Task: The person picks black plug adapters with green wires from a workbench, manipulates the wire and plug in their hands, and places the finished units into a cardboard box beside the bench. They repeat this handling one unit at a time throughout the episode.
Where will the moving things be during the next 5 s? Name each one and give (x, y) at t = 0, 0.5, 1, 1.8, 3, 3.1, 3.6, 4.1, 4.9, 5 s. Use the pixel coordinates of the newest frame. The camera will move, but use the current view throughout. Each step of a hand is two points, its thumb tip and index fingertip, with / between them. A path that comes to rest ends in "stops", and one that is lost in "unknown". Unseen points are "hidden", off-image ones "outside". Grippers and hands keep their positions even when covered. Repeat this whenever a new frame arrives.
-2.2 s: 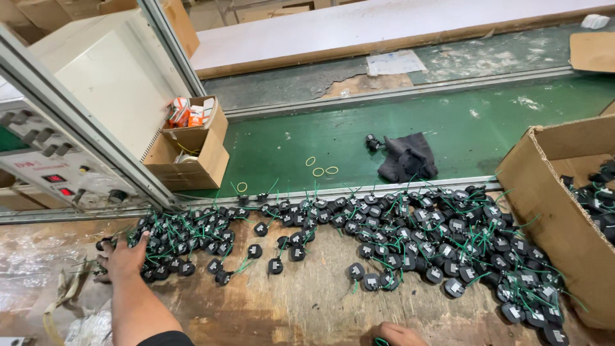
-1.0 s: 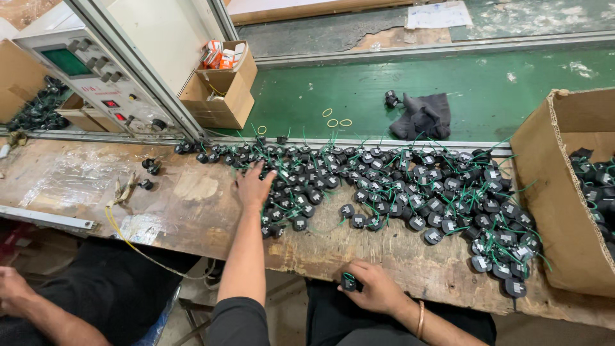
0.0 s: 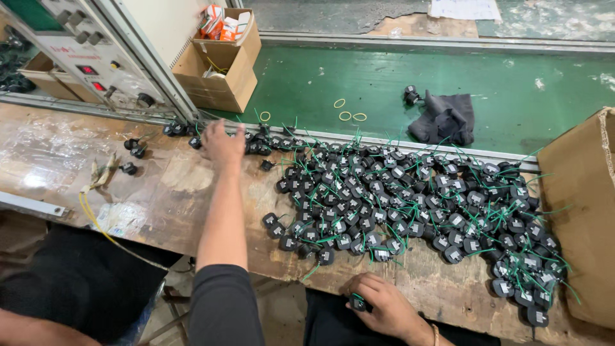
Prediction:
black plug adapter with green wire: (358, 303) (357, 305) (354, 304) (342, 307) (407, 341) outside (408, 337) hidden hidden hidden
black plug adapter with green wire: hidden hidden hidden hidden (382, 238) (382, 238) (379, 244) outside (409, 344) (405, 343)
black plug adapter with green wire: hidden hidden hidden hidden hidden hidden hidden (351, 252) (351, 252) (358, 265)
bunch of black plug adapters: (317, 211) (317, 211) (317, 211) (301, 212) (296, 206) stops
left hand: (245, 119)/(222, 111) (269, 168)/(259, 135) (261, 131)/(254, 119) (260, 189)/(256, 168) (334, 261)/(344, 243) (346, 258)/(358, 249) (367, 253)/(367, 250) (392, 330)/(405, 324) (365, 271)/(370, 254) (356, 260)/(364, 245)
right hand: (349, 306)/(346, 293) (347, 308)/(346, 295) (345, 310)/(345, 294) (338, 314)/(341, 298) (404, 343)/(391, 328) outside/(390, 336) (394, 341)/(391, 312) outside/(385, 342) outside/(394, 332) outside/(389, 319)

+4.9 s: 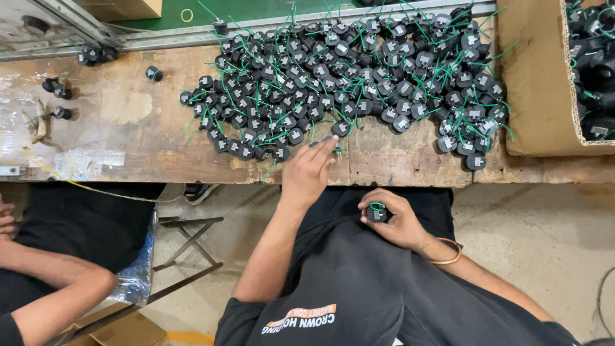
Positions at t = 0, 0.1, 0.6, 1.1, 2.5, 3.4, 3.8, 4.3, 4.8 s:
black plug adapter with green wire: (315, 147) (323, 157) (363, 211) (364, 216) (387, 216) (405, 202) (407, 201) (399, 204) (400, 200)
black plug adapter with green wire: (332, 147) (332, 147) (332, 147) (332, 147) (369, 202) (383, 194) (386, 191) (384, 186) (386, 184)
black plug adapter with green wire: (281, 153) (281, 153) (281, 153) (281, 153) (281, 153) (281, 153) (286, 167) (370, 204) (371, 204)
left hand: (331, 162)/(333, 146) (323, 154)/(327, 139) (360, 200)/(359, 195) (367, 211)/(354, 205) (360, 214)/(362, 203) (267, 179)/(257, 175) (279, 165)/(280, 164) (370, 190)/(363, 186) (365, 206)/(354, 199)
right hand: (363, 219)/(364, 207) (364, 222)/(359, 198) (356, 236)/(351, 202) (356, 228)/(360, 210) (364, 227)/(365, 206) (388, 209)/(379, 191) (393, 207)/(383, 189) (380, 211)/(375, 182) (382, 206)/(377, 181)

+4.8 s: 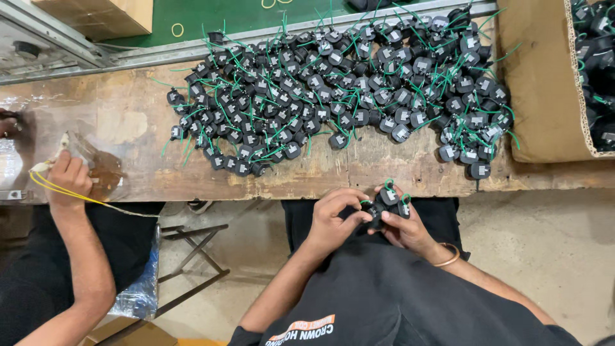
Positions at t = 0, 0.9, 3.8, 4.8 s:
left hand: (368, 215)/(356, 209) (285, 148)/(281, 145) (311, 171)/(302, 161) (304, 178)/(307, 160)
right hand: (386, 214)/(379, 188) (390, 223)/(385, 194) (551, 129)/(586, 118) unknown

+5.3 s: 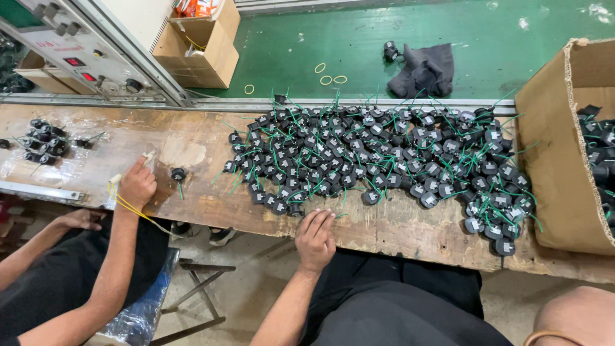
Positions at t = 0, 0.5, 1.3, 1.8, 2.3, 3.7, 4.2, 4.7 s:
black plug adapter with green wire: hidden hidden hidden hidden (319, 196) (388, 267) (391, 259) hidden
black plug adapter with green wire: (295, 210) (295, 210) (295, 210) (295, 210) hidden hidden (375, 249) (395, 264)
left hand: (327, 230)/(333, 214) (326, 226)/(329, 214) (388, 262)/(395, 259) (369, 259)/(364, 244) (313, 198)/(317, 189) (296, 223)/(301, 213) (368, 240)/(370, 237) (389, 269)/(384, 261)

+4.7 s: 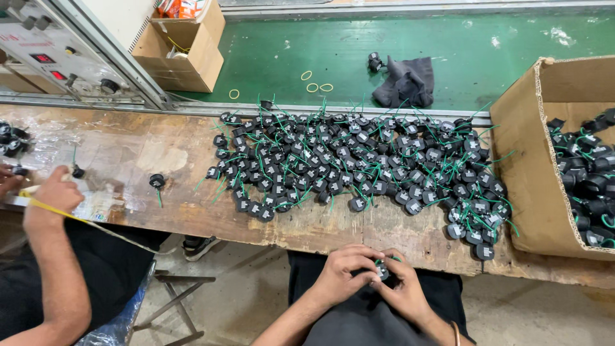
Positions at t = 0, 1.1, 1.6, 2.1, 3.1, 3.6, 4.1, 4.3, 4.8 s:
black plug adapter with green wire: (283, 204) (317, 214) (340, 236) (378, 266) (384, 271) hidden hidden hidden hidden
black plug adapter with green wire: hidden hidden hidden hidden (317, 202) (377, 268) (375, 279) (381, 274) (381, 275)
left hand: (375, 275)/(369, 267) (324, 217)/(315, 206) (340, 234)/(341, 225) (362, 268)/(372, 260) (314, 199)/(318, 192) (367, 259)/(370, 254) (314, 216)/(309, 216) (289, 208)/(289, 190) (286, 194)/(295, 191)
right hand: (371, 284)/(374, 270) (559, 221)/(575, 217) (377, 269)/(392, 224) (372, 280)/(371, 257) (372, 278)/(370, 250) (364, 279)/(366, 254) (363, 290)/(366, 274) (370, 283)/(369, 262) (371, 281)/(365, 271)

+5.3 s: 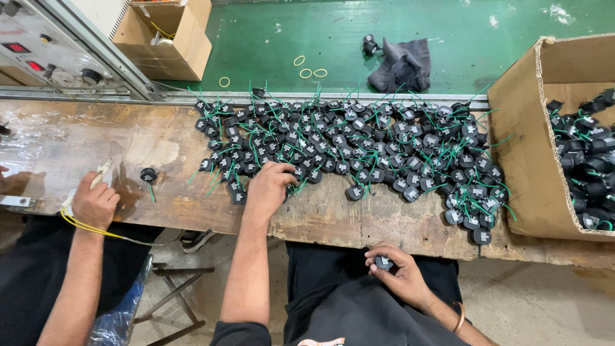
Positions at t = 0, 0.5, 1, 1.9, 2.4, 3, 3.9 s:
black plug adapter with green wire: (383, 262) (378, 249) hidden hidden hidden hidden hidden
black plug adapter with green wire: (289, 188) (340, 230) (377, 252) (394, 264) (397, 263) (390, 269) (396, 261)
black plug adapter with green wire: hidden (263, 206) (263, 206) (288, 218) (381, 252) (372, 259) (384, 247)
black plug adapter with green wire: hidden hidden hidden hidden (261, 209) (261, 209) (367, 262)
left hand: (284, 181)/(295, 183) (341, 218)/(341, 218) (371, 256)/(364, 249) (292, 213)/(289, 206) (369, 246)/(372, 239) (311, 227)/(311, 221) (382, 237)/(379, 229)
right hand: (372, 268)/(367, 259) (368, 267)/(369, 232) (372, 264)/(376, 244) (369, 267)/(379, 259) (373, 264)/(372, 247) (365, 274)/(367, 253) (375, 263)/(374, 230)

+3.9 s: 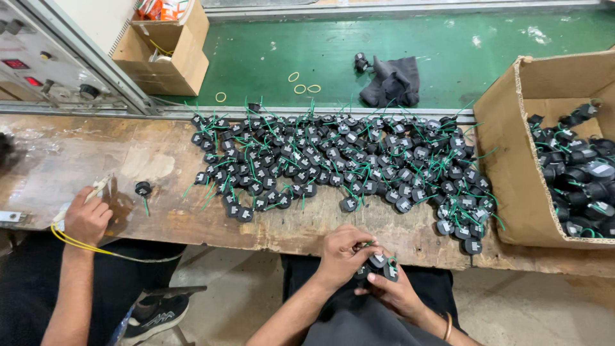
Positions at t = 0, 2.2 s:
left hand: (377, 248)/(374, 240) (296, 212)/(285, 199)

